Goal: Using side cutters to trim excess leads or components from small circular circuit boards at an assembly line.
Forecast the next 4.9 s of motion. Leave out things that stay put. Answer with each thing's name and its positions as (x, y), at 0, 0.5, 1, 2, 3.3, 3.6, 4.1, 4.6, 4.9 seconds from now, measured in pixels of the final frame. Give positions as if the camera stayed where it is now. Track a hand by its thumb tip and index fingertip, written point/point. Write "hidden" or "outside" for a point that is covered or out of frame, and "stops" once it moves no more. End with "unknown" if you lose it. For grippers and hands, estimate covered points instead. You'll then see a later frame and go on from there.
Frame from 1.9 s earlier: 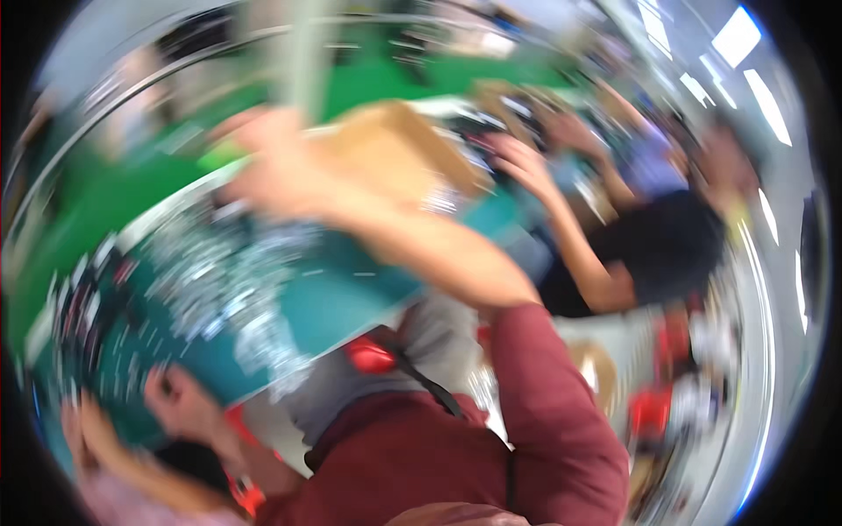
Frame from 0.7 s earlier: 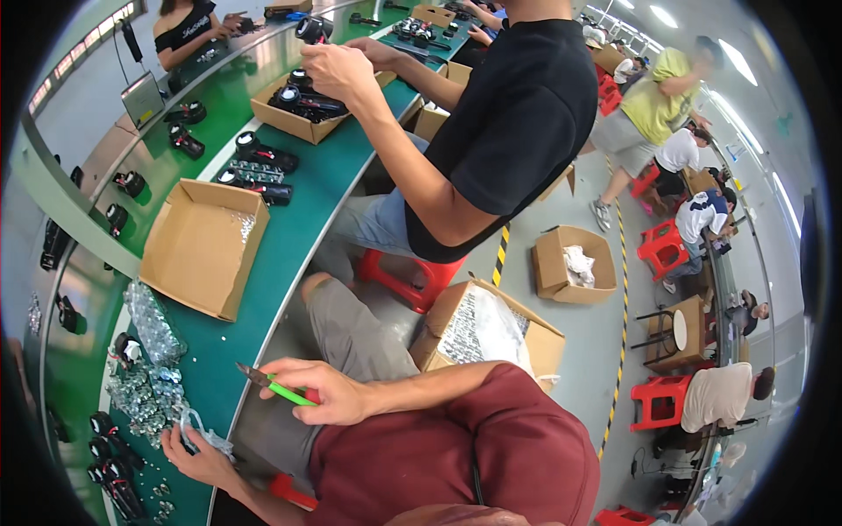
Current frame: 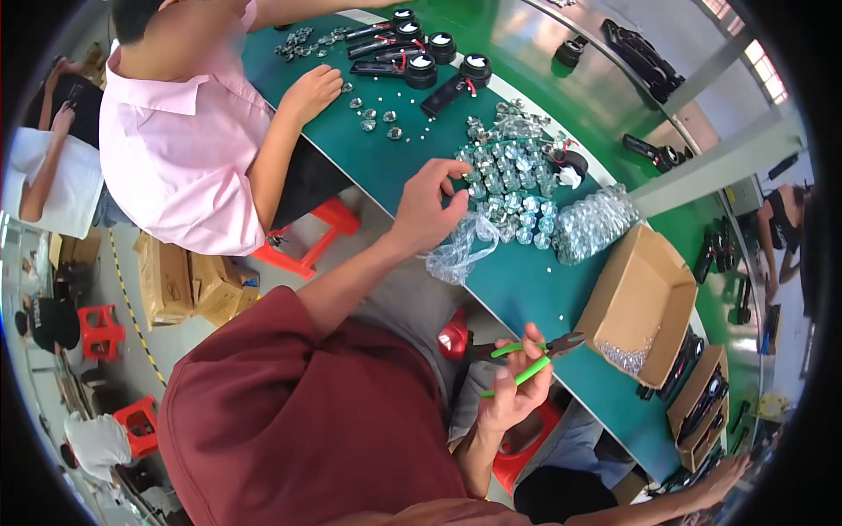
green-handled side cutters: (539, 356) (554, 288) (571, 302) (570, 295) (539, 318) (532, 324) (510, 346) (498, 352) (498, 354)
small round circuit board: hidden hidden hidden hidden hidden (495, 329) (491, 307) (490, 312) (496, 312)
left hand: (465, 196)/(467, 171) (480, 196)/(466, 162) (480, 193)/(476, 169) (500, 204)/(500, 177) (490, 326)/(520, 320) (485, 329)/(505, 312) (475, 310)/(492, 284) (474, 323)/(486, 295) (477, 326)/(486, 298)
right hand: (501, 370)/(529, 341) (521, 313)/(532, 282) (540, 311)/(559, 288) (537, 303)/(553, 286) (500, 331)/(515, 316) (496, 333)/(505, 326) (487, 356)/(497, 336) (481, 362)/(490, 345) (477, 366)/(484, 346)

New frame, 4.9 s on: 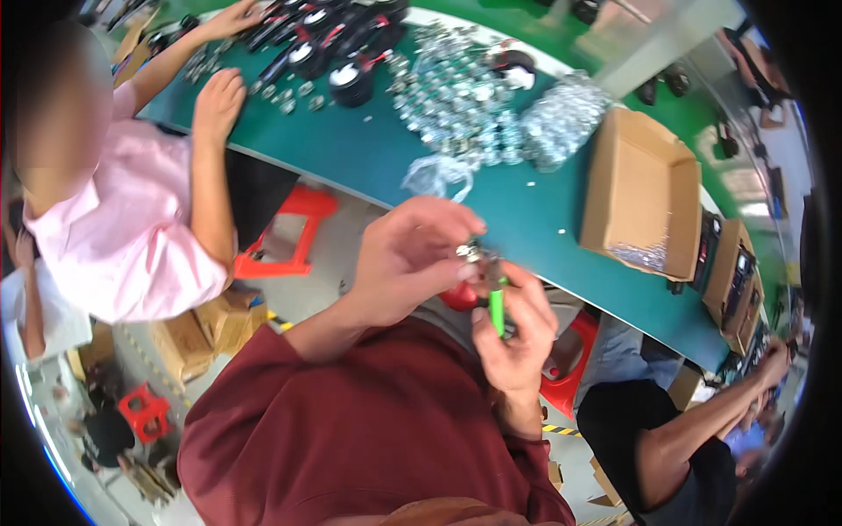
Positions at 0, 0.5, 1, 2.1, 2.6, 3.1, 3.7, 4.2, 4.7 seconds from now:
green-handled side cutters: (496, 292) (467, 287) (485, 292) (492, 285) (490, 287) (483, 289) (488, 283) (495, 288) (498, 290)
small round circuit board: (471, 251) (433, 236) (454, 254) (454, 247) (454, 249) (447, 251) (448, 247) (456, 255) (459, 257)
left hand: (456, 274)/(452, 241) (429, 257)/(424, 219) (442, 277)/(440, 241) (441, 263)/(455, 233) (442, 260)/(455, 232) (430, 259)/(448, 241) (438, 255)/(449, 235) (444, 265)/(460, 243) (452, 267)/(465, 243)
right hand: (479, 313)/(477, 290) (466, 316)/(471, 294) (491, 316)/(491, 292) (499, 313)/(503, 291) (494, 313)/(502, 294) (492, 312)/(495, 295) (499, 313)/(499, 289) (502, 320)/(501, 292) (509, 321)/(508, 295)

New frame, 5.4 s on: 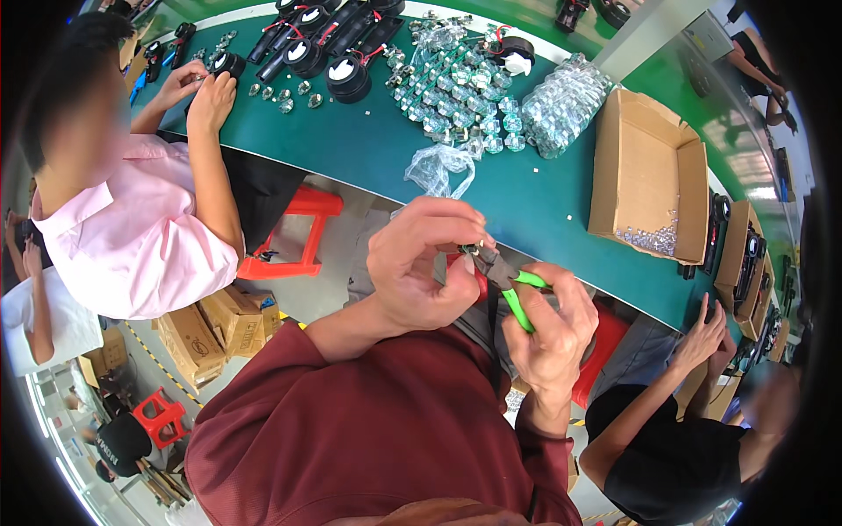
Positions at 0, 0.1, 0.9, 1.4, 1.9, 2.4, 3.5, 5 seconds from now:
green-handled side cutters: (508, 281) (508, 282) (503, 281) (531, 297) (600, 271) (586, 272) (550, 215) (563, 216)
small round circuit board: (471, 247) (471, 248) (461, 252) (430, 257) (438, 228) (440, 221) (336, 137) hidden
left hand: (465, 256)/(481, 231) (464, 256)/(479, 232) (447, 255)/(464, 239) (438, 249)/(453, 233) (435, 247)/(430, 204) (428, 238)/(427, 206) (337, 149)/(328, 138) (439, 135)/(421, 104)
right hand: (516, 309)/(517, 284) (518, 309)/(518, 285) (515, 310)/(513, 285) (536, 316)/(540, 293) (581, 297)/(578, 267) (572, 296)/(566, 268) (555, 249)/(543, 219) (555, 244)/(550, 212)

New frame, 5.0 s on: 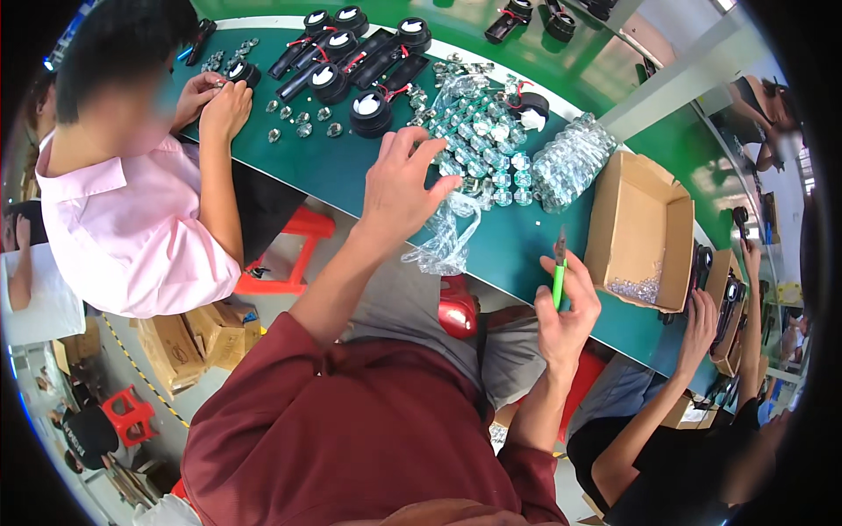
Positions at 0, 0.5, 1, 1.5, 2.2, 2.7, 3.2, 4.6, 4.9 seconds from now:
green-handled side cutters: (559, 267) (525, 257) (523, 253) (517, 243) (569, 263) (613, 236) (605, 243) (577, 204) (564, 207)
green panel of round circuit boards: (471, 138) (468, 147) (459, 144) (440, 134) (492, 136) (534, 232) (534, 238) (542, 250) (524, 244)
left hand: (453, 180)/(441, 148) (431, 155)/(434, 144) (405, 141)/(394, 113) (383, 129)/(374, 118) (443, 124)/(452, 111) (484, 218)/(477, 183) (499, 209)/(501, 187) (538, 207)/(536, 205) (529, 205)/(526, 209)
right hand: (550, 291)/(548, 262) (526, 286)/(530, 261) (522, 283)/(528, 259) (517, 276)/(525, 251) (551, 282)/(561, 258) (583, 243)/(598, 218) (579, 256)/(579, 246) (556, 229)/(556, 224) (544, 233)/(547, 227)

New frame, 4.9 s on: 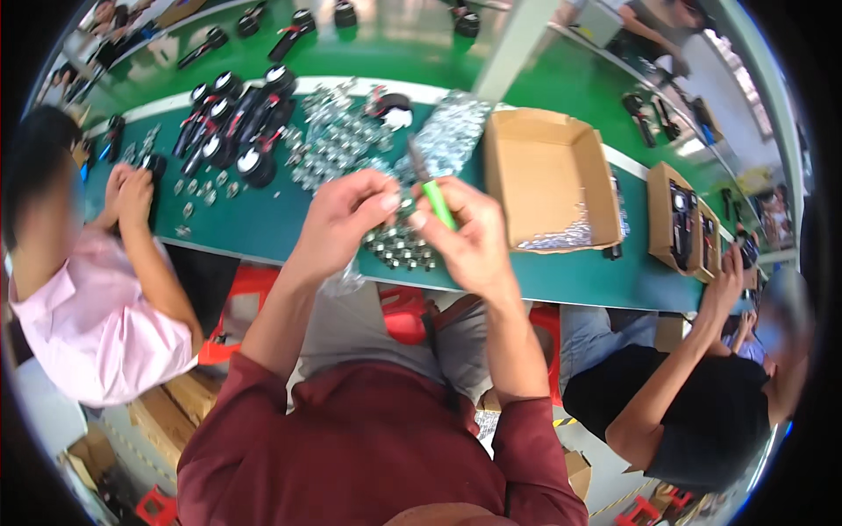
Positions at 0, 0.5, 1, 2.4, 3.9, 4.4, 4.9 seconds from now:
green-handled side cutters: (429, 185) (432, 167) (452, 149) (436, 252) (597, 202) (551, 81) (442, 242)
green panel of round circuit boards: (401, 234) (409, 223) (434, 217) (421, 220) stops
small round circuit board: hidden hidden hidden hidden (382, 225) (370, 251) (393, 269)
green circuit board edge scrap: hidden hidden (384, 174) (402, 208) (591, 144) hidden hidden
left hand: (394, 196)/(397, 201) (398, 179)/(408, 192) (372, 176)/(374, 179) (389, 213)/(389, 207) (374, 222)/(380, 220) (389, 248)/(394, 242) (408, 277)/(406, 260)
right hand: (416, 216)/(420, 210) (419, 203)/(422, 201) (441, 176)/(446, 171) (425, 276)/(425, 266) (578, 216)/(583, 214) (545, 124)/(543, 89) (423, 274)/(431, 262)

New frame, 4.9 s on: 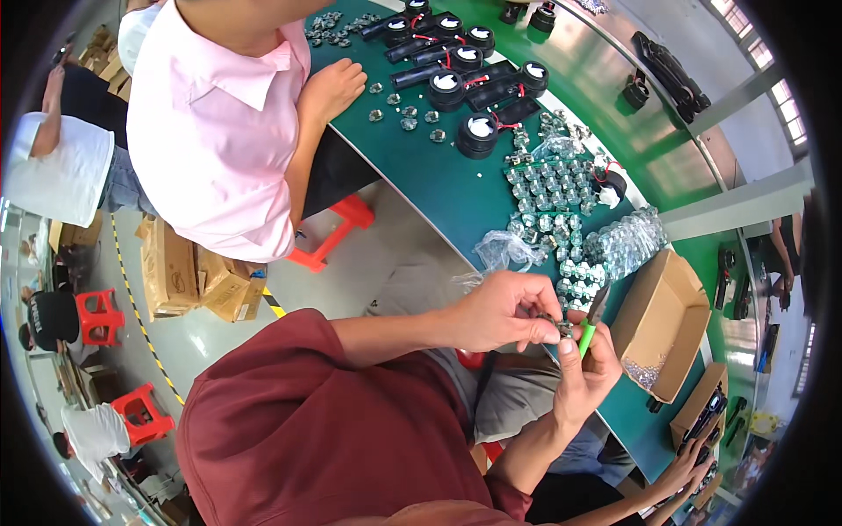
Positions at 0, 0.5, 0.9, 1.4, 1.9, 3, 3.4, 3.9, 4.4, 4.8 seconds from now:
green-handled side cutters: (589, 325) (573, 320) (571, 320) (562, 308) (562, 308) (556, 296) (566, 322) (555, 305) (557, 303) (569, 313)
small round circuit board: (549, 321) (539, 331) (532, 319) (519, 258) hidden (460, 189) stops
small round circuit board: (567, 330) (552, 332) (546, 330) (540, 319) (541, 317) (534, 302) stops
small round circuit board: (437, 135) (437, 135) (437, 135) (437, 135) (437, 135) (426, 128) (472, 178) (525, 302) (540, 306) (440, 155)
left hand: (551, 333)/(556, 318) (531, 324)/(538, 325) (527, 318)/(533, 316) (517, 261)/(517, 252) (465, 182)/(466, 175) (435, 131)/(434, 116) (471, 189)/(472, 162) (509, 308)/(532, 289) (512, 320)/(533, 313) (440, 171)/(446, 153)
right hand: (561, 339)/(568, 331) (552, 337)/(549, 327) (550, 336)/(547, 328) (541, 321)/(541, 314) (546, 318)/(542, 315) (540, 311)/(550, 306) (538, 322)/(550, 311) (524, 310)/(538, 300) (528, 318)/(534, 315) (538, 329)/(541, 328)

